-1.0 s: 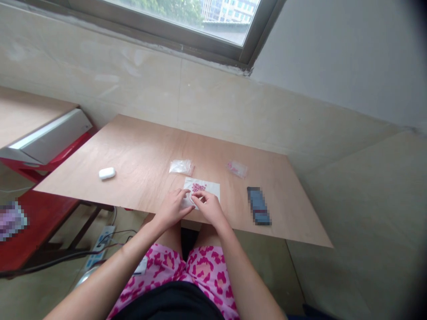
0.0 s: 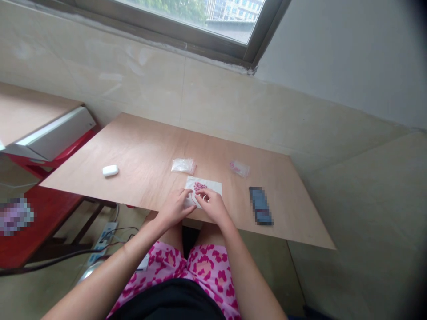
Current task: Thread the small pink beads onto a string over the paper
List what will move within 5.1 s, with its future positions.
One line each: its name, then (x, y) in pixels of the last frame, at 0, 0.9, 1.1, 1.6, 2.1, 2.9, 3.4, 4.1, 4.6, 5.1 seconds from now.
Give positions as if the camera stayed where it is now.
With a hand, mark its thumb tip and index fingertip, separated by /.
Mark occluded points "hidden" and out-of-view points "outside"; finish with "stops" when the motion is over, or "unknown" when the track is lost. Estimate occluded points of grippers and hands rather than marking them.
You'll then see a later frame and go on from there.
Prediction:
small clear zip bag with pink beads: (191, 199) (190, 200) (190, 202) (191, 201) (190, 200) (190, 206) (198, 216) (198, 215) (198, 217) (198, 221)
left hand: (195, 205)/(195, 193) (195, 205)/(195, 193) (195, 205)/(195, 193) (195, 205)/(194, 193) (195, 205)/(194, 194) (197, 208)/(197, 195) (200, 205)/(198, 204) (202, 205)/(197, 205) (203, 210)/(201, 210) (205, 215)/(201, 214)
right hand: (200, 194)/(198, 193) (199, 193)/(197, 193) (208, 189)/(206, 187) (205, 190)/(202, 190) (200, 193)/(198, 193) (196, 205)/(194, 206) (209, 209)/(209, 202) (211, 208)/(211, 205) (208, 212)/(208, 211) (204, 215)/(203, 214)

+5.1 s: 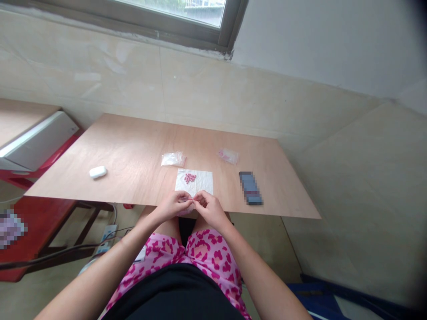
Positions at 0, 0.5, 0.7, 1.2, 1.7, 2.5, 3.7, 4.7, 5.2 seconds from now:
small clear zip bag with pink beads: (189, 209) (190, 209) (190, 208) (188, 203) (190, 200) (195, 202) (231, 156) stops
small clear zip bag: hidden hidden hidden hidden hidden hidden (173, 158) (186, 188) (191, 200)
left hand: (195, 202)/(192, 203) (194, 203)/(192, 204) (195, 202)/(192, 204) (190, 196)/(188, 198) (185, 190)/(183, 194) (194, 201)/(190, 205) (173, 166)/(174, 160) (190, 196)/(190, 181) (192, 204)/(193, 197)
right hand: (194, 202)/(193, 202) (194, 202)/(192, 196) (194, 203)/(192, 198) (196, 198)/(196, 199) (201, 194)/(203, 196) (199, 198)/(201, 196) (230, 183)/(231, 183) (193, 196)/(191, 193) (189, 205)/(188, 204)

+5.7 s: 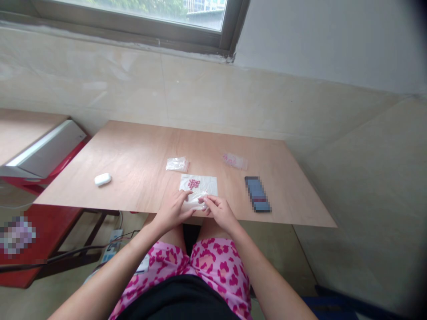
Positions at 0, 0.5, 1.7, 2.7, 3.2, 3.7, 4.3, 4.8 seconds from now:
small clear zip bag: (196, 201) (197, 198) (189, 211) (182, 195) stops
left hand: (193, 210)/(194, 193) (188, 194)/(192, 189) (196, 218)/(196, 199) (186, 202)/(183, 191) stops
right hand: (204, 197)/(198, 201) (208, 196)/(201, 197) (193, 213)/(191, 208) (194, 196)/(191, 192) (193, 193)/(191, 193) (199, 187)/(196, 188) stops

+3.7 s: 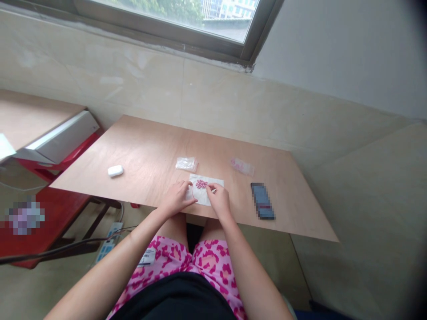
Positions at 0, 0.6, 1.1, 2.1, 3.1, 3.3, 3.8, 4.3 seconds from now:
left hand: (196, 200)/(193, 187) (196, 201)/(194, 188) (196, 201)/(194, 188) (197, 201)/(194, 187) (198, 196)/(194, 184) (185, 177)/(192, 179) (182, 174)/(190, 180) (196, 197)/(192, 184)

